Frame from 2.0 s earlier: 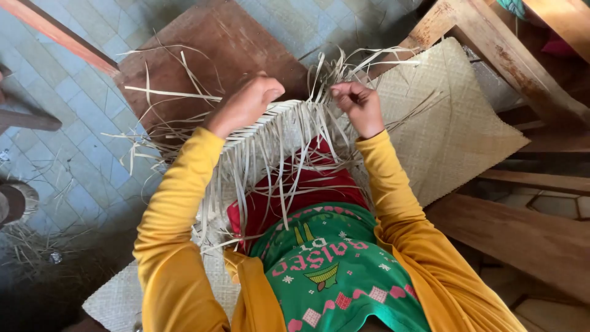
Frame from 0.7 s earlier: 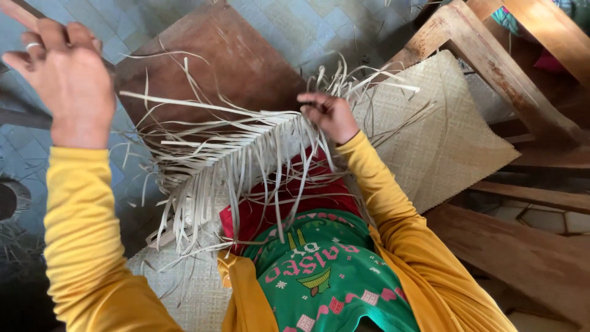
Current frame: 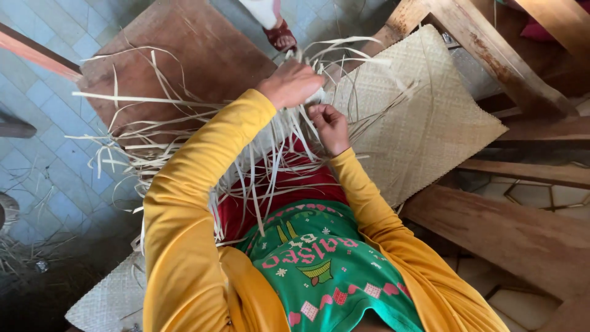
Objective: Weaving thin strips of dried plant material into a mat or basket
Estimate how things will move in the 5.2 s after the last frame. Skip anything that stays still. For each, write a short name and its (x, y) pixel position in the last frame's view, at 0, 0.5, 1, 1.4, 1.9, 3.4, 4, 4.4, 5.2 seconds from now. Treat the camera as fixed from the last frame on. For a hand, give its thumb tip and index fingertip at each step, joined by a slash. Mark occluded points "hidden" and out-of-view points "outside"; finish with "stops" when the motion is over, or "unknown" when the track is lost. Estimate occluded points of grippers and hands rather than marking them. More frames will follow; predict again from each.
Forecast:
partly woven straw piece with loose strips: (254, 148) (254, 142) (235, 144) (233, 147) (233, 174) (244, 154) (235, 141) (242, 147) (246, 140)
left hand: (301, 86)/(312, 86) (288, 74)/(286, 77) (108, 200)/(88, 199) (140, 223)/(151, 233) (134, 242)/(133, 239) (240, 44)/(234, 59) (177, 111)/(177, 106) (290, 89)/(273, 87) (309, 84)/(288, 79)
right hand: (310, 110)/(308, 109) (302, 115)/(301, 114) (311, 106)/(310, 108) (314, 101)/(304, 98) (318, 113)/(308, 105) (325, 107)/(316, 106) (305, 93)/(312, 100) (316, 105)/(317, 103) (299, 94)/(294, 90)

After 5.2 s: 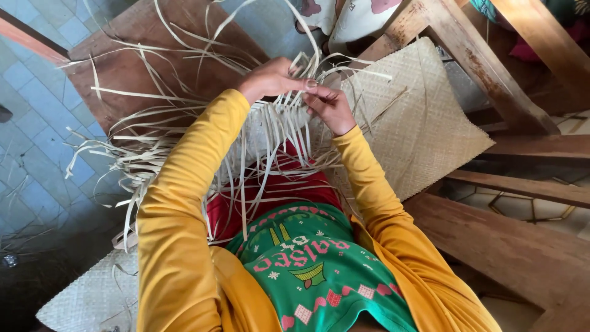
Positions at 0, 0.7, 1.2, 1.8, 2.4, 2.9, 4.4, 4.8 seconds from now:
partly woven straw piece with loose strips: (249, 140) (243, 142) (241, 135) (228, 149) (230, 143) (242, 137) (232, 139) (241, 144)
left hand: (316, 88)/(295, 81) (310, 84)/(312, 75) (277, 41)/(274, 40) (224, 39)/(248, 45) (27, 88)/(21, 82) (306, 105)/(297, 100) (113, 52)/(111, 24) (277, 104)/(269, 108)
right hand: (306, 97)/(301, 92) (285, 69)/(287, 78) (305, 74)/(307, 70) (261, 91)/(253, 90) (310, 94)/(305, 84) (302, 110)/(302, 106) (294, 102)/(292, 98) (292, 104)/(293, 100)

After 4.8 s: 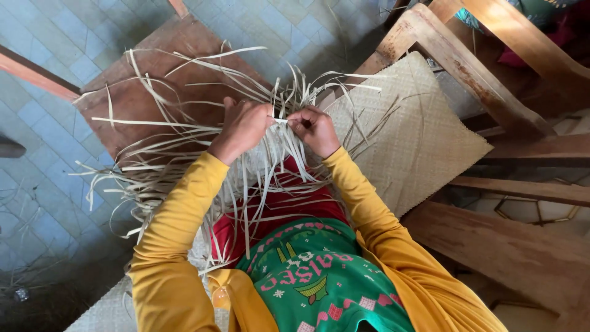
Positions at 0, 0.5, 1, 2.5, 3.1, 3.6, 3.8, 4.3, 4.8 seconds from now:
left hand: (273, 124)/(265, 128) (264, 125)/(261, 131) (264, 123)/(261, 130) (262, 129)/(262, 132) (262, 130)/(261, 129) (262, 129)/(262, 129) (262, 130)/(260, 129) (261, 129)/(262, 129) (249, 121)/(253, 129)
right hand: (286, 123)/(286, 119) (289, 126)/(289, 118) (289, 126)/(288, 119) (294, 117)/(298, 106) (290, 118)/(294, 107) (287, 123)/(293, 110) (289, 124)/(295, 113) (288, 122)/(293, 112) (282, 113)/(276, 112)

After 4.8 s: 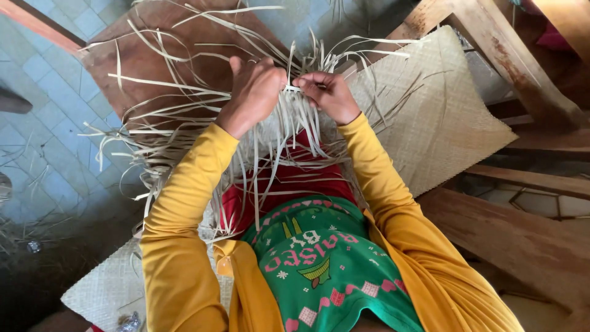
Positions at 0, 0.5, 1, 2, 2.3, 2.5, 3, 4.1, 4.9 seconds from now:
left hand: (265, 90)/(269, 100) (262, 89)/(264, 100) (260, 93)/(263, 103) (280, 86)/(268, 98) (278, 87)/(270, 98) (282, 88)/(272, 97) (286, 92)/(279, 105) (280, 96)/(273, 103) (288, 92)/(279, 101)
right hand: (301, 84)/(294, 83) (283, 77)/(287, 74) (282, 76)/(285, 75) (318, 100)/(319, 95) (311, 87)/(308, 85) (292, 101)/(288, 105) (290, 104)/(289, 103) (295, 91)/(294, 83) (293, 84)/(300, 78)

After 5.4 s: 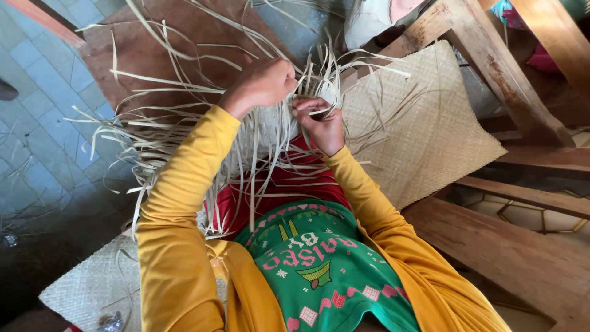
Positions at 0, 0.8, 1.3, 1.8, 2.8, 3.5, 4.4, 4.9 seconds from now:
partly woven straw piece with loose strips: (246, 145) (252, 142) (249, 143) (252, 142) (254, 142) stops
left hand: (296, 77)/(286, 92) (283, 90)/(282, 99) (291, 97)/(288, 104) (292, 95)/(282, 102) (296, 91)/(289, 95) (300, 92)/(291, 95) (300, 100)/(291, 101) (301, 89)/(291, 92)
right hand: (294, 111)/(296, 108) (318, 103)/(311, 99) (306, 104)/(300, 108) (306, 91)/(307, 98) (306, 107)/(308, 103) (303, 105)/(300, 109) (322, 82)/(321, 77) (304, 95)/(304, 89)

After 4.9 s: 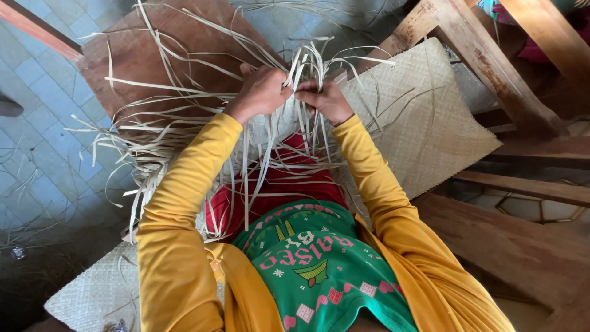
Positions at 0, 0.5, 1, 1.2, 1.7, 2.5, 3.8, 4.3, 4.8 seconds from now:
left hand: (291, 90)/(281, 94) (297, 84)/(283, 90) (287, 89)/(282, 93) (294, 89)/(283, 96) (294, 93)/(285, 89) (297, 97)/(290, 95) (301, 93)/(292, 92) (302, 102)/(294, 93) (302, 96)/(286, 94)
right hand: (294, 96)/(294, 90) (295, 95)/(295, 94) (303, 94)/(303, 96) (292, 111)/(290, 112) (302, 99)/(301, 100) (309, 84)/(311, 84) (299, 104)/(302, 103) (324, 73)/(322, 78) (305, 90)/(307, 86)

